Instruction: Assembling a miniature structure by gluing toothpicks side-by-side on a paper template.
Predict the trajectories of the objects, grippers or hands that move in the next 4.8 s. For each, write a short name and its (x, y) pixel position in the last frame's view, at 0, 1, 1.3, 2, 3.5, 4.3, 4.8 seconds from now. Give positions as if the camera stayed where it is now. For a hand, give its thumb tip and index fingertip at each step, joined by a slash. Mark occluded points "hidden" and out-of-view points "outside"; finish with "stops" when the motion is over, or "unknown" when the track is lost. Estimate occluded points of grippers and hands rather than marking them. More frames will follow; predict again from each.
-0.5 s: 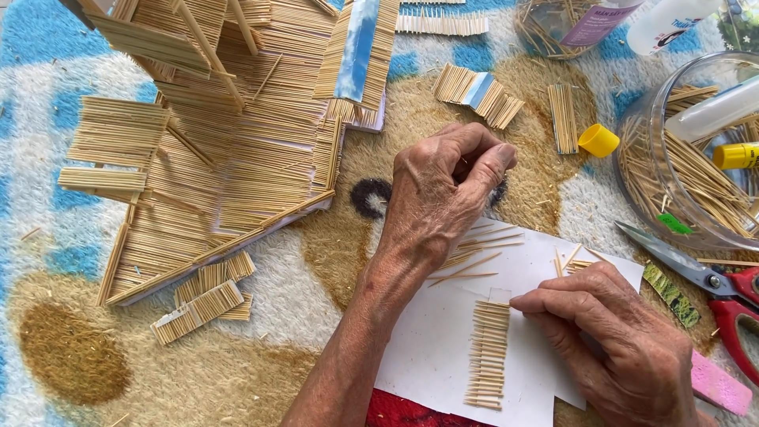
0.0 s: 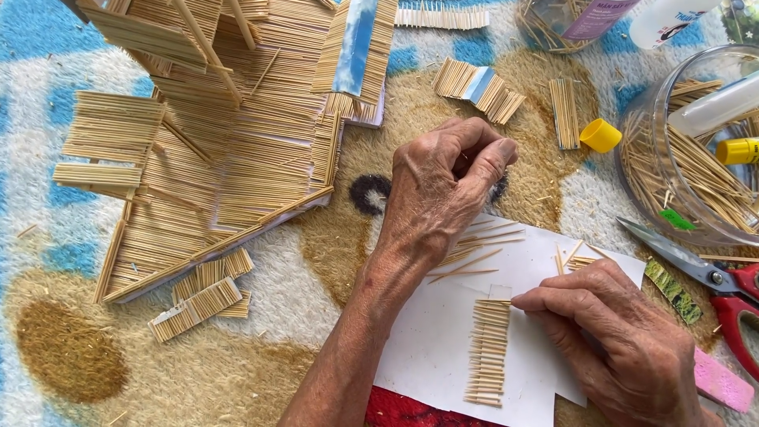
right hand: (532, 314)/(522, 300) (529, 312)/(516, 298) (527, 312)/(514, 298) (529, 314)/(519, 300) (536, 305)/(526, 298) (525, 297)/(518, 290) (521, 298)/(516, 285)

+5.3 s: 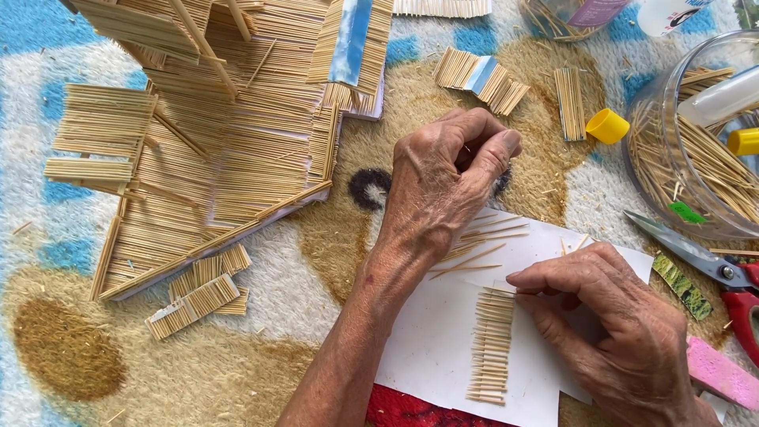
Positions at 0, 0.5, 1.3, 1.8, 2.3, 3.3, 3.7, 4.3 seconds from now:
short wooden toothpick: hidden hidden hidden hidden hidden (594, 243) (615, 241) (547, 285)
right hand: (526, 294)/(518, 282) (526, 294)/(517, 282) (608, 280)/(600, 269) (628, 316)/(623, 305) (639, 283)/(636, 288) (606, 252)/(607, 241) (628, 245)/(638, 233) (580, 298)/(547, 278)

